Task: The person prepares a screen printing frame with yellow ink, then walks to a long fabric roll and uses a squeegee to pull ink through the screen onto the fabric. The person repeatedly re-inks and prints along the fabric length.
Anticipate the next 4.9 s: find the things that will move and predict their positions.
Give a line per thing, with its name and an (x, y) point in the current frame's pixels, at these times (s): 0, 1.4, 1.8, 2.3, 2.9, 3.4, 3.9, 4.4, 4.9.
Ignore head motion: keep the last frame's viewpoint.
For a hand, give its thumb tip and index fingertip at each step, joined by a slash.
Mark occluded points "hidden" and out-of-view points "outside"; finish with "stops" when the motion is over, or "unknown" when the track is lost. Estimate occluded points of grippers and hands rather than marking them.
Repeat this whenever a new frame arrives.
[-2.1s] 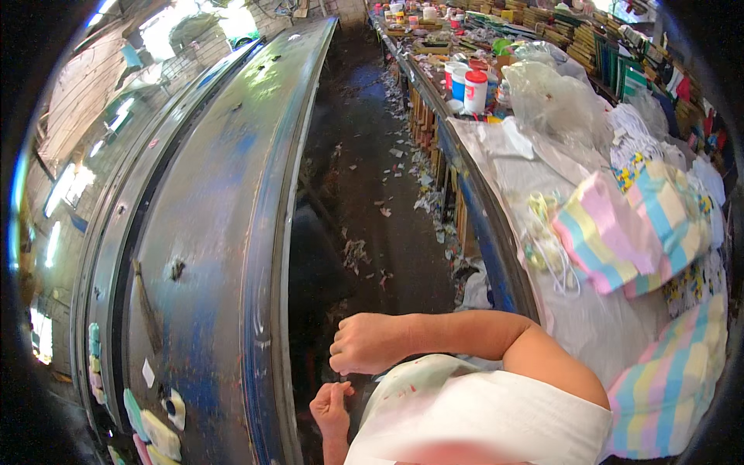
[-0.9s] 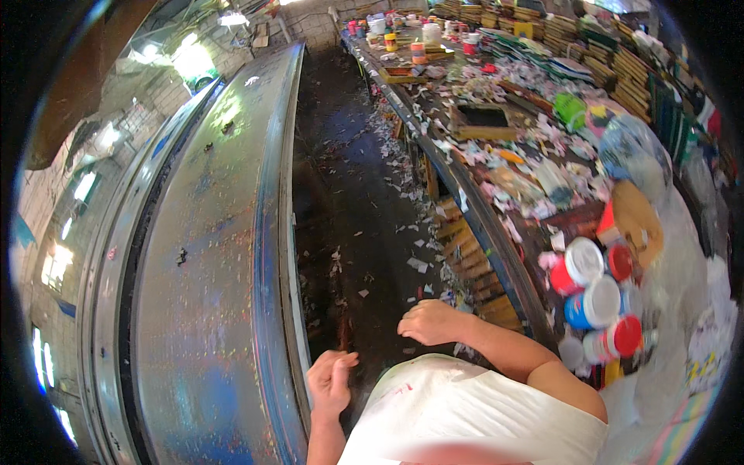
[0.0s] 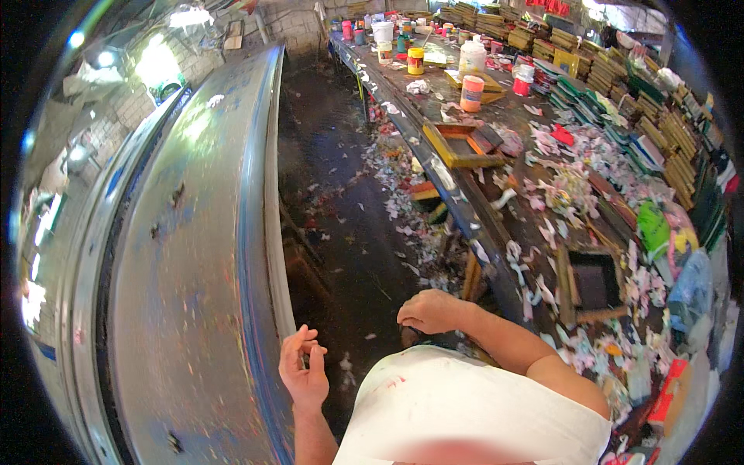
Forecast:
wooden screen printing frame with orange border and skull design: (484, 83) (484, 83) (483, 88) (463, 64) (415, 54) (408, 78) stops
yellow ink jar: (415, 62) (415, 62) (415, 62) (415, 62) (424, 60) (404, 43) (387, 44) (402, 52) (403, 53)
long flat stirring stick: hidden (425, 32) (425, 32) (425, 32) (427, 34) (409, 21) (399, 24) (411, 31) (417, 38)
crumpled white rag: (417, 87) (417, 87) (417, 87) (417, 87) (417, 87) (417, 87) (417, 87) (420, 95) (436, 80)
left hand: (316, 346)/(305, 326) (330, 75)/(334, 73) (361, 70)/(365, 67) (385, 68)/(393, 61) (423, 73)/(427, 64) (402, 58)/(410, 50) (386, 60)/(394, 52) (404, 68)/(407, 59) (393, 76)/(396, 77)
right hand: (404, 325)/(402, 323) (460, 93)/(469, 104) (477, 96)/(478, 104) (450, 69)/(456, 75) (401, 57)/(409, 48) (379, 73)/(384, 73) (417, 67)/(422, 65) (419, 103)/(426, 102) (444, 91)/(450, 85)

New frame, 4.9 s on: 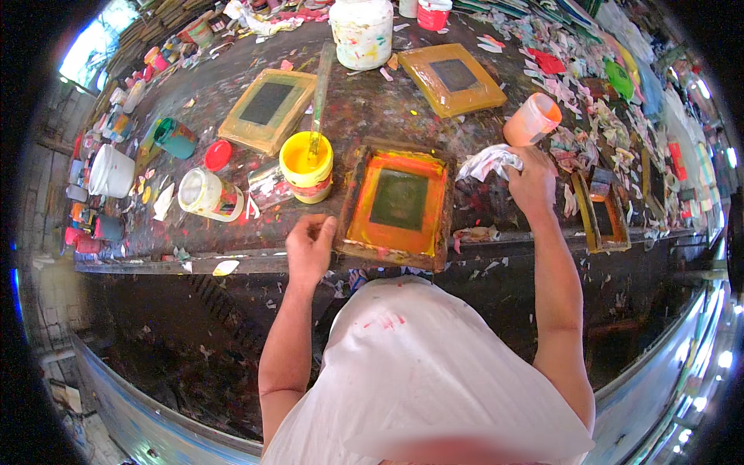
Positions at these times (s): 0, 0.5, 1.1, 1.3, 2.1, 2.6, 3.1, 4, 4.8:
wooden screen printing frame with orange border and skull design: (398, 202) (419, 185) (415, 166) (412, 171) (402, 180) (402, 180) (402, 179) stops
crumpled white rag: (489, 163) (542, 137) (460, 137) (437, 141) (390, 159) (389, 171) (417, 173) (418, 179) (394, 198)
left hand: (334, 222)/(321, 212) (381, 203)/(360, 170) (390, 188)/(362, 164) (389, 194)/(360, 168) (372, 208)/(360, 183) stops
right hand: (510, 167)/(511, 151) (568, 150)/(578, 132) (492, 139)/(484, 112) (472, 143)/(459, 121) (401, 163)/(397, 155) (397, 174)/(396, 171) (422, 181)/(420, 173) (427, 185)/(418, 181) (402, 203)/(393, 197)

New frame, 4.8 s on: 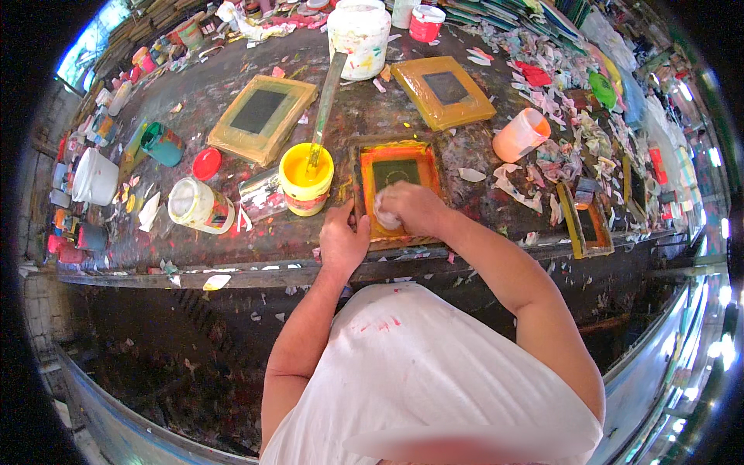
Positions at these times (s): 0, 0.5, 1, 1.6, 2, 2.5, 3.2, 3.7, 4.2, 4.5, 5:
wooden screen printing frame with orange border and skull design: (398, 186) (404, 185) (508, 197) (508, 227) (506, 223) (505, 232) (441, 217) (437, 219) (437, 219) (437, 216) (437, 155)
crumpled white rag: (387, 210) (526, 179) hidden hidden hidden hidden (526, 206) (516, 214) stops
left hand: (363, 219)/(349, 197) (362, 201)/(361, 175) (419, 218)/(435, 196) (424, 250)/(433, 254) (418, 244)/(428, 249) (429, 248)/(443, 250) (410, 229)/(408, 226) (355, 230)/(341, 225) (330, 191)/(277, 165) (327, 190)/(285, 164) (323, 198)/(285, 169)
right hand: (395, 215)/(386, 209) (520, 184)/(530, 167) (486, 203)/(465, 186) (487, 211)/(465, 197) (479, 212)/(456, 201) (484, 221)/(463, 212) (523, 196)/(524, 185) (536, 206)/(540, 194) (491, 231)/(497, 221) (473, 224)/(485, 201) (474, 179)/(494, 158)

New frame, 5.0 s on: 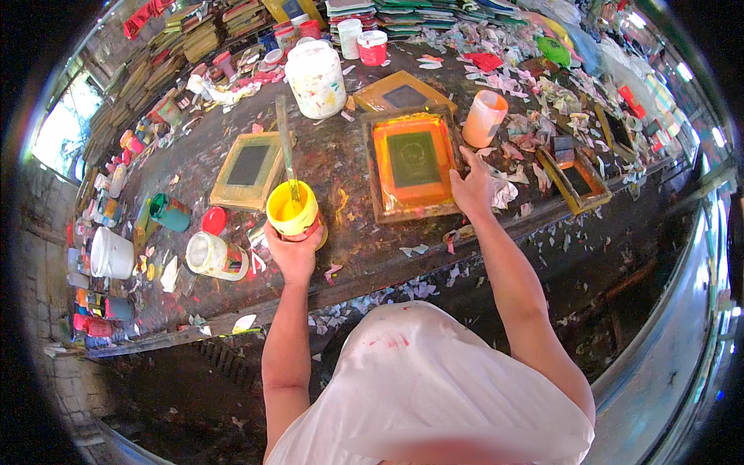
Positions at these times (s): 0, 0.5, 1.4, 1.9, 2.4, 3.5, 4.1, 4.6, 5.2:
yellow ink jar: (295, 212) (349, 204) (404, 172) (418, 172) (410, 173) (385, 168) (359, 174) (349, 159) (320, 172)
long flat stirring stick: (286, 145) (410, 154) (508, 155) (525, 164) (521, 165) (504, 164) (506, 147) (389, 115) (336, 132)
left hand: (321, 225)/(282, 209) (347, 229)/(322, 193) (374, 190)/(386, 149) (385, 188)/(399, 149) (380, 187)/(393, 151) (372, 189)/(360, 158) (353, 197)/(333, 164) (372, 177)/(330, 162) (334, 251)/(324, 242)
right hand: (453, 171)/(464, 147) (440, 168)/(430, 147) (530, 150)/(523, 149) (541, 162)/(537, 160) (541, 164)/(536, 164) (551, 164)/(544, 161) (567, 134)/(560, 134) (438, 123)/(428, 79) (460, 195)/(450, 176)

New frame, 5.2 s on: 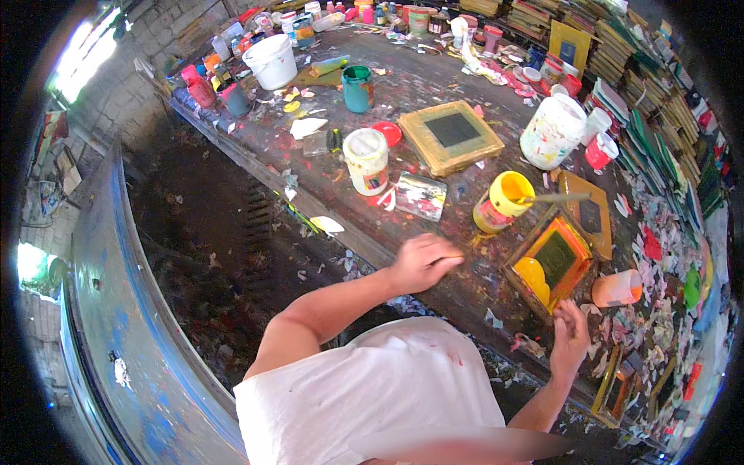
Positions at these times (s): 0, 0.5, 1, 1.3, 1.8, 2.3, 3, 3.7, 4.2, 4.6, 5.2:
wooden screen printing frame with orange border and skull design: (551, 262) (551, 262) (551, 262) (551, 262) (551, 262) (551, 262) (557, 257) (592, 444) outside outside outside
small dark squeegee: (322, 142) (329, 142) (305, 156) (394, 245) (540, 339) (574, 294) (563, 290) outside outside outside outside
left hand: (454, 260)/(455, 248) (317, 159)/(325, 133) (305, 180)/(319, 139) (368, 275)/(418, 236) (470, 334)/(481, 334) (503, 264)/(504, 240) (526, 252)/(527, 220) (576, 431)/(595, 408) outside outside outside
right hand: (558, 322)/(567, 303) (526, 316)/(527, 306) (479, 317)/(481, 307) (408, 298)/(406, 281) (523, 352)/(531, 341) (558, 305)/(568, 291) (528, 324)/(542, 309) outside outside outside outside

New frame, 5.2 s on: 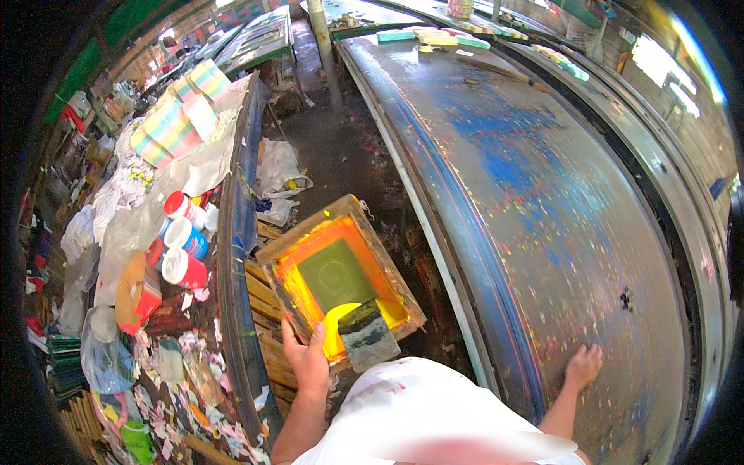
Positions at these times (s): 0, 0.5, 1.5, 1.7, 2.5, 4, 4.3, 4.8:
wooden screen printing frame with orange border and skull design: (339, 280) (282, 174) (274, 81) (273, 69) (279, 52) (360, 22) (381, 22) (412, 21)
small dark squeegee: (367, 335) (303, 199) (283, 88) (282, 75) (285, 56) (354, 25) (372, 24) (404, 23)
left hand: (320, 325)/(289, 308) (270, 194)/(252, 193) (265, 87)/(256, 90) (265, 75)/(257, 78) (273, 54)/(266, 59) (349, 18)/(348, 20) (370, 18)/(371, 18) (402, 17)/(402, 17)
right hand: (583, 349)/(596, 347) (403, 164)/(397, 150) (306, 72)/(305, 70) (309, 65)/(309, 65) (307, 73)/(308, 74) (375, 47)/(376, 49) (388, 37)/(390, 36) (424, 23)/(426, 24)

